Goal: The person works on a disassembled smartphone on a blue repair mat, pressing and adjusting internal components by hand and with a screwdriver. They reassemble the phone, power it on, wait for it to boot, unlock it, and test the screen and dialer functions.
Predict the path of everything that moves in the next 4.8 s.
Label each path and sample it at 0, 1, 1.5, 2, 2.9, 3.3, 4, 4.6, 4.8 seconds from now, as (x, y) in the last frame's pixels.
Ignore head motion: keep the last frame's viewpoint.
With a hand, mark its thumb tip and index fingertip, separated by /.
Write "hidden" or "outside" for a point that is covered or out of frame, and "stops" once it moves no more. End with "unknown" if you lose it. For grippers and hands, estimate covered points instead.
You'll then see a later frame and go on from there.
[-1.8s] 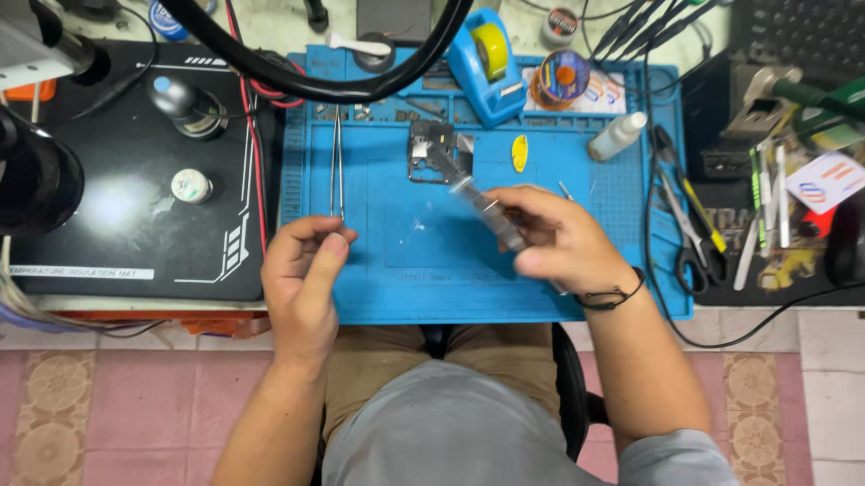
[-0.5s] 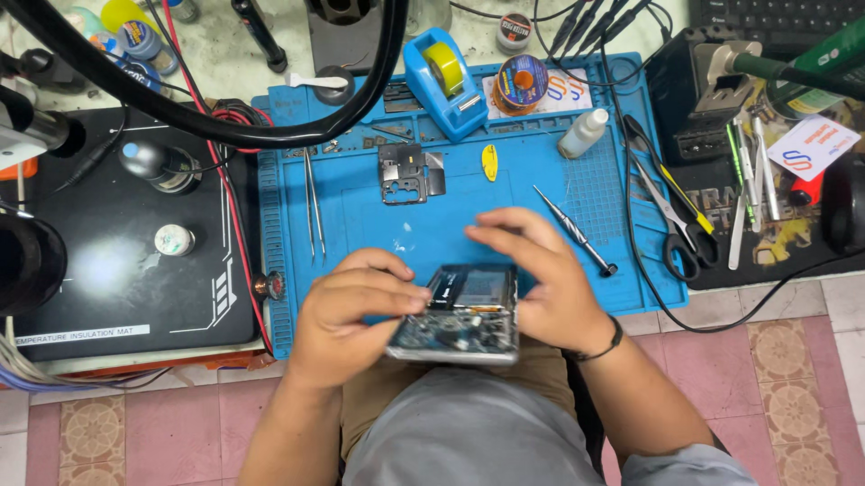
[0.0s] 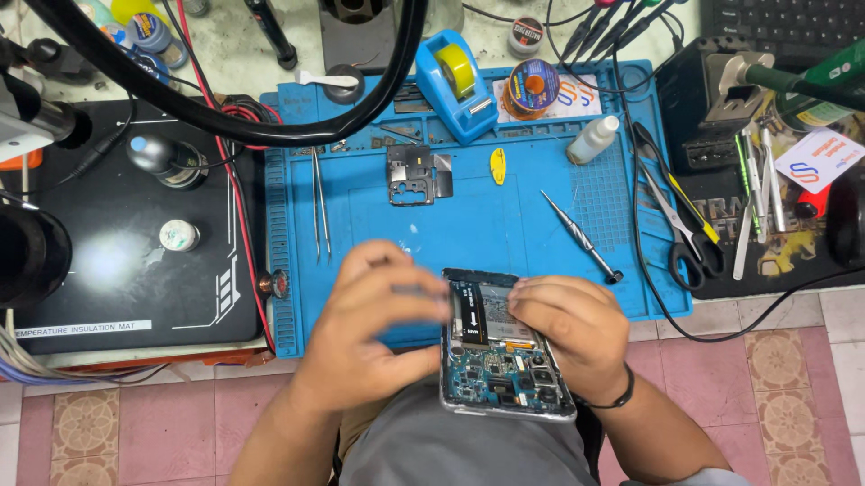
smartphone with back cover removed: (500, 344) (398, 235) (397, 244) (397, 246) (405, 230) (412, 246) (416, 249) (409, 245) (410, 244)
black computer mouse: (849, 219) (849, 219) outside (857, 203) outside outside outside stops
left hand: (446, 353)/(441, 307) (351, 222)/(447, 241) (350, 227)/(447, 251) (349, 226)/(439, 242) (360, 212)/(441, 214) (364, 225)/(453, 249) (367, 229)/(458, 250) (361, 225)/(458, 250) (359, 226)/(457, 248)
right hand: (509, 324)/(516, 304) (482, 311)/(498, 258) (847, 211)/outside (819, 198)/outside (824, 186)/outside (829, 183)/outside outside (494, 146)/(503, 144) (493, 166)/(494, 153)

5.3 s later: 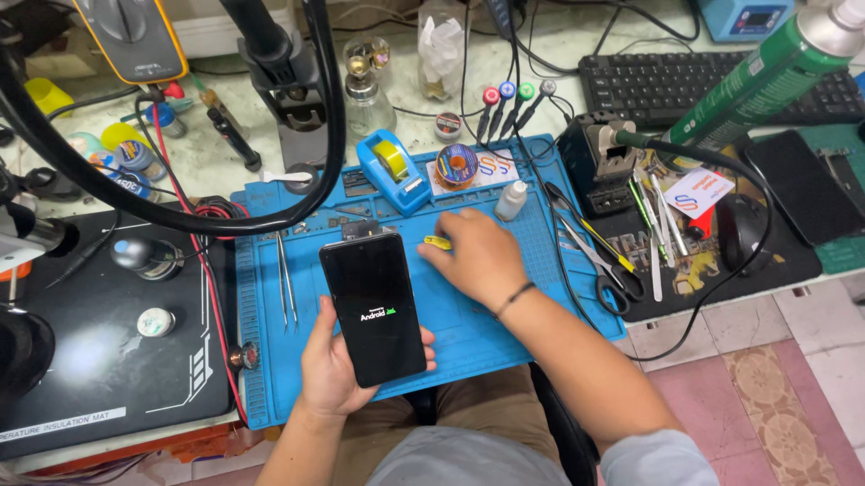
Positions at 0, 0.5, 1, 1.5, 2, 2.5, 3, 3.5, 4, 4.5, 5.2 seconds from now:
small translucent plastic bottle: (511, 200) (522, 194) (498, 157) stops
blue tape dispenser with yellow tape: (393, 171) (393, 171) (393, 171) (390, 168) (420, 183) (675, 282) (575, 102) (530, 95) stops
right hand: (427, 250)/(447, 237) (500, 207)/(525, 186) (487, 168)/(510, 143) (392, 206)/(422, 176) (433, 225)/(455, 190) (683, 336)/(722, 302) (557, 129)/(598, 119) (539, 102)/(551, 91) (539, 190)/(542, 176) (537, 270)/(541, 268) (514, 280)/(521, 265)

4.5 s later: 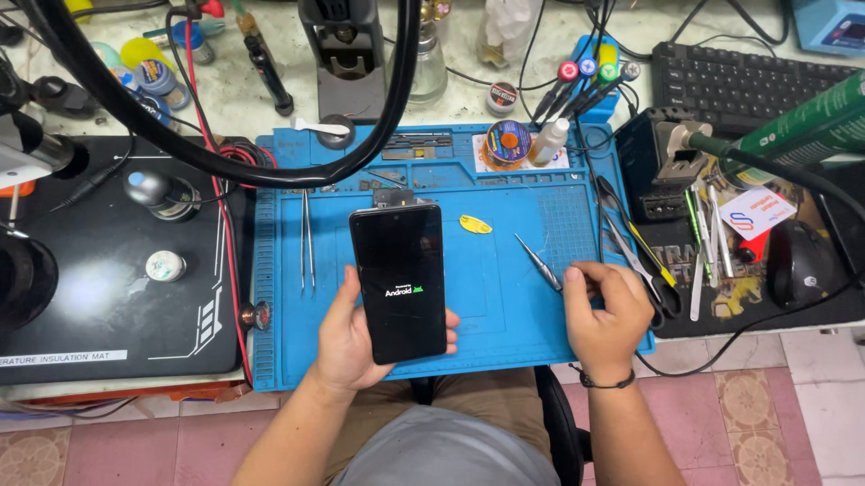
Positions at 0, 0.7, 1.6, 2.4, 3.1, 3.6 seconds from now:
silver precision screwdriver: (546, 270) (550, 274) (595, 264) (631, 265) (635, 293) (648, 312)
right hand: (570, 269)/(575, 268) (542, 274)/(553, 261) (600, 282)/(615, 264) (680, 247)/(612, 275) (576, 290)/(611, 319) (584, 295)/(627, 327)

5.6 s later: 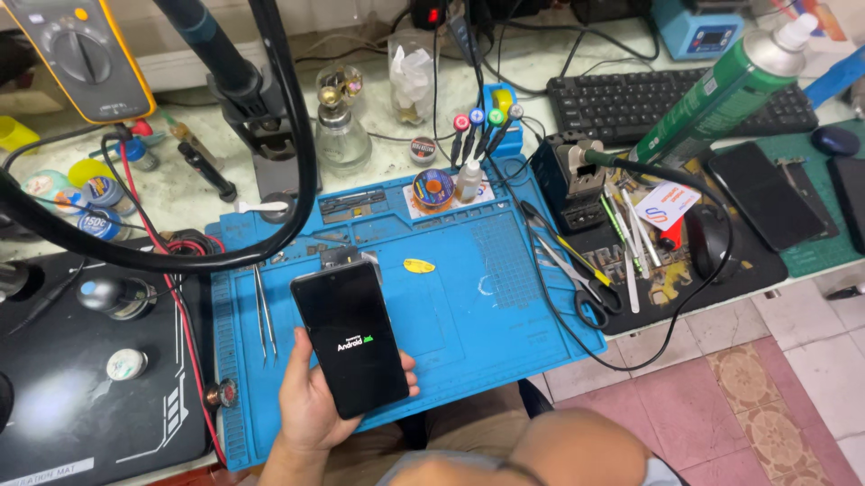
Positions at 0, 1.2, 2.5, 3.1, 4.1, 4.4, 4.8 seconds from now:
smartphone with back cover removed: (350, 339) (351, 338) (344, 338) (352, 341) (377, 332) stops
silver precision screwdriver: hidden (570, 292) hidden (513, 281) (512, 296) stops
left hand: (295, 329)/(389, 336) (295, 327)/(387, 332) (286, 329)/(387, 339) (300, 333)/(391, 334) (320, 327)/(406, 323) stops
right hand: outside (519, 291)/(556, 317) outside (548, 243)/(523, 292) (435, 380)/(429, 331) (415, 356)/(424, 292) (449, 345)/(440, 324)

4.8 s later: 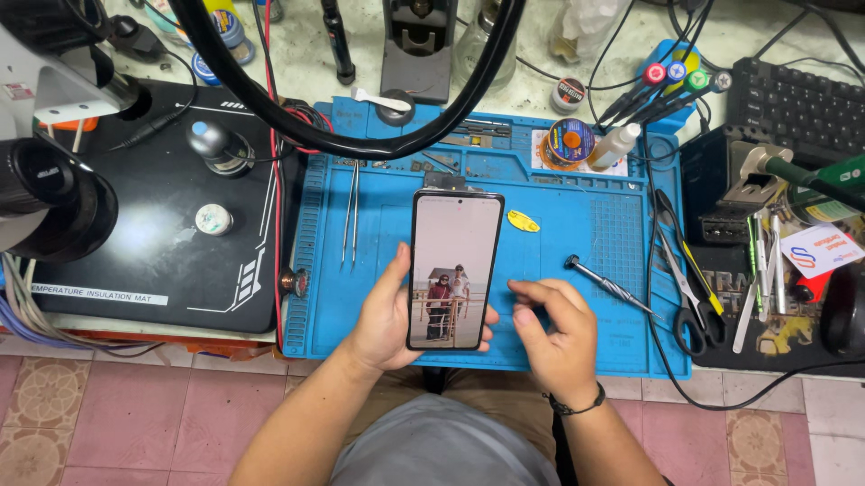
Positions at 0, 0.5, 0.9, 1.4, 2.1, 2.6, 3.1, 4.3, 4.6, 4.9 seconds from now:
smartphone with back cover removed: (454, 270) (455, 271) (455, 269) (457, 266) (456, 265) (458, 264) (458, 262) (597, 285) (587, 309) (581, 306)
left hand: (398, 246)/(483, 270) (400, 245)/(487, 272) (402, 241)/(488, 269) (401, 241)/(481, 257) (402, 243)/(475, 251) (404, 241)/(478, 251) (403, 238)/(477, 251) (538, 327)/(537, 289) (529, 319)/(520, 284) (521, 335)/(513, 275)
right hand: (516, 310)/(515, 286) (503, 316)/(503, 294) (500, 317)/(501, 294) (456, 374)/(478, 325) (425, 362)/(455, 295) (433, 379)/(455, 323) (427, 378)/(451, 319) (637, 326)/(551, 246) (658, 335)/(551, 272) (662, 327)/(549, 272)

